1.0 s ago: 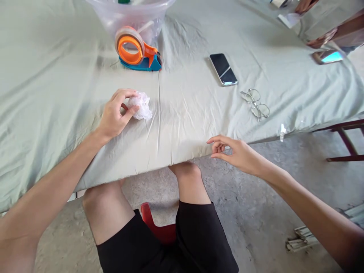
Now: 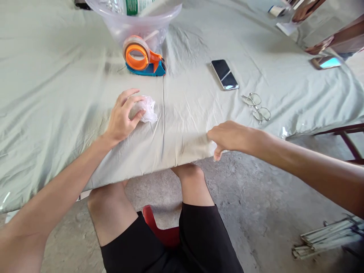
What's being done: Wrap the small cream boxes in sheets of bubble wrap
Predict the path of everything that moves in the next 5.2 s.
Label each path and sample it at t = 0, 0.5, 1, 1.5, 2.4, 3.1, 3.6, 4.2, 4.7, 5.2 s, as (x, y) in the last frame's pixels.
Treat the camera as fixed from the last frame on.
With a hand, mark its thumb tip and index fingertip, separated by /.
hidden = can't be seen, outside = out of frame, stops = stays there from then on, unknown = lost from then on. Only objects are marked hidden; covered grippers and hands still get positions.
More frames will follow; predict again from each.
bubble wrap sheet: (146, 110) (141, 104) (147, 104) (147, 103) (140, 91) (142, 95) (144, 104) (150, 109) (148, 105) (148, 105)
small cream box: hidden hidden hidden hidden (142, 92) (144, 93) (152, 93) (147, 97) (147, 101) (147, 101)
left hand: (146, 110)/(145, 100) (135, 101)/(139, 101) (132, 105)/(143, 101) (138, 107)/(141, 113) (135, 100)/(130, 96) (136, 100)/(132, 107) (130, 106)/(140, 100) (149, 123)/(142, 97) (122, 88)/(131, 88) (114, 84)/(128, 88)
right hand: (211, 159)/(221, 143) (139, 113)/(136, 115) (142, 107)/(138, 101) (142, 98)/(143, 98) (149, 100)/(141, 99) (144, 101)/(142, 88) (148, 95)/(153, 90) (147, 102)/(147, 91) (169, 77)/(155, 78) (198, 57)/(181, 62)

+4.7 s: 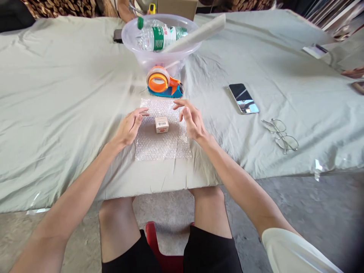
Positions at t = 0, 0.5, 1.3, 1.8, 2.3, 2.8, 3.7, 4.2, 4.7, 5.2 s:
small cream box: (162, 124) (162, 124) (162, 124) (162, 123) (184, 107) (187, 105) (188, 104) (158, 127) (160, 123) (159, 124)
left hand: (142, 114)/(148, 111) (136, 110)/(146, 110) (139, 111)/(147, 111) (147, 122)/(150, 118) (150, 128)/(152, 117) stops
right hand: (185, 108)/(171, 105) (213, 90)/(196, 91) (158, 133)/(155, 112) (159, 131)/(155, 116) (180, 115)/(178, 98) (185, 116)/(187, 92) (179, 109)/(185, 93) (156, 133)/(153, 118) (158, 132)/(153, 114) (161, 132)/(153, 113)

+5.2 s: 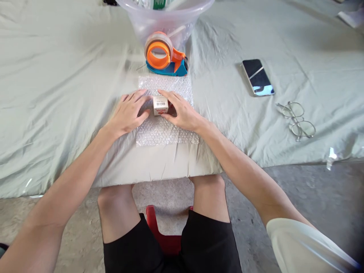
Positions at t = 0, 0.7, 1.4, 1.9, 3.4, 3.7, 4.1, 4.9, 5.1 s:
bubble wrap sheet: (166, 111) (167, 111) (169, 113) (169, 113) (155, 108) (154, 110) (157, 107) (160, 106) (165, 104)
left hand: (147, 111)/(152, 98) (145, 111)/(153, 98) (160, 113)/(157, 100) (155, 113)/(156, 96) (159, 102)/(146, 88) (149, 96)/(145, 96) (153, 96)/(148, 89) (158, 115)/(156, 97) (156, 116)/(155, 101)
right hand: (162, 115)/(153, 92) (161, 110)/(159, 92) (176, 104)/(177, 87) (181, 92)/(184, 86) (158, 109)/(153, 106) (158, 109)/(153, 107) (158, 111)/(150, 106) (179, 93)/(170, 101) (188, 83)/(182, 100)

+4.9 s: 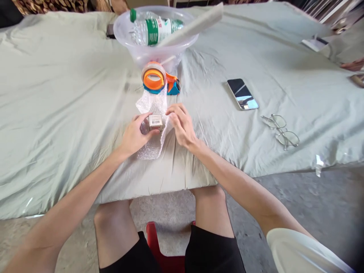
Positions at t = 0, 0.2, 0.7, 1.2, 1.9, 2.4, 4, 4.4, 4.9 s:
bubble wrap sheet: (155, 125) (160, 123) (160, 125) (161, 127) (161, 125) (156, 127) (158, 127) (158, 129) (158, 135)
left hand: (155, 129)/(153, 113) (153, 129)/(152, 116) (152, 130)/(152, 120) (145, 125)/(138, 107) (145, 119)/(143, 105) (148, 116)/(144, 103) (157, 118)/(149, 103) (160, 117)/(156, 113) (159, 120)/(158, 119)
right hand: (172, 112)/(164, 118) (180, 102)/(176, 115) (163, 128)/(157, 114) (176, 111)/(172, 104) (172, 117)/(175, 107) (167, 111)/(167, 108) (160, 114)/(158, 104) (159, 114)/(159, 113) (163, 117)/(162, 117)

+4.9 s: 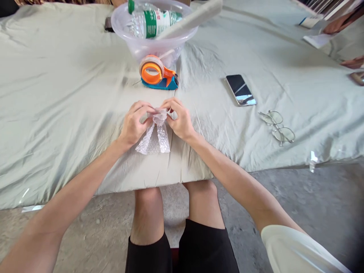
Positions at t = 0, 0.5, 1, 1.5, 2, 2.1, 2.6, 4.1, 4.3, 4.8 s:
bubble wrap sheet: (156, 129) (155, 133) (153, 129) (155, 122) (157, 119) (158, 119) (157, 116) (155, 119) (156, 119) (160, 120)
left hand: (157, 114)/(156, 113) (146, 128)/(159, 114) (155, 124)/(157, 117) (156, 118)/(153, 120) (153, 113)/(151, 120) (155, 112)/(151, 117) (154, 112)/(145, 103) (164, 125)/(155, 98) (164, 126)/(159, 103) (161, 124)/(157, 112)
right hand: (161, 111)/(159, 111) (165, 127)/(154, 112) (158, 127)/(153, 114) (156, 121)/(155, 119) (160, 114)/(161, 119) (159, 113)/(161, 119) (154, 113)/(160, 106) (157, 115)/(150, 111) (157, 116)/(150, 113) (156, 120)/(154, 114)

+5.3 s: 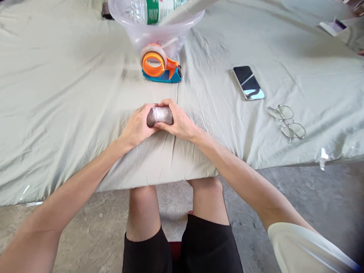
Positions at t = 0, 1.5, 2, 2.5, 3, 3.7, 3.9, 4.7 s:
bubble wrap sheet: (160, 115) (162, 122) (160, 130) stops
strip of clear tape: hidden hidden (233, 169) (233, 169) (233, 169) (240, 177) (243, 179) (253, 178)
left hand: (160, 125)/(158, 107) (163, 134)/(160, 117) (164, 134)/(154, 130) (159, 130)/(153, 131) (159, 127)/(156, 122) (162, 127)/(161, 131) (162, 131)/(160, 131) (161, 130)/(160, 129)
right hand: (154, 125)/(156, 108) (158, 132)/(157, 108) (200, 57)/(176, 71) (257, 155)/(248, 148) (231, 164)/(221, 154) (234, 158)/(235, 163) (237, 161)/(236, 161) (255, 176)/(247, 179)

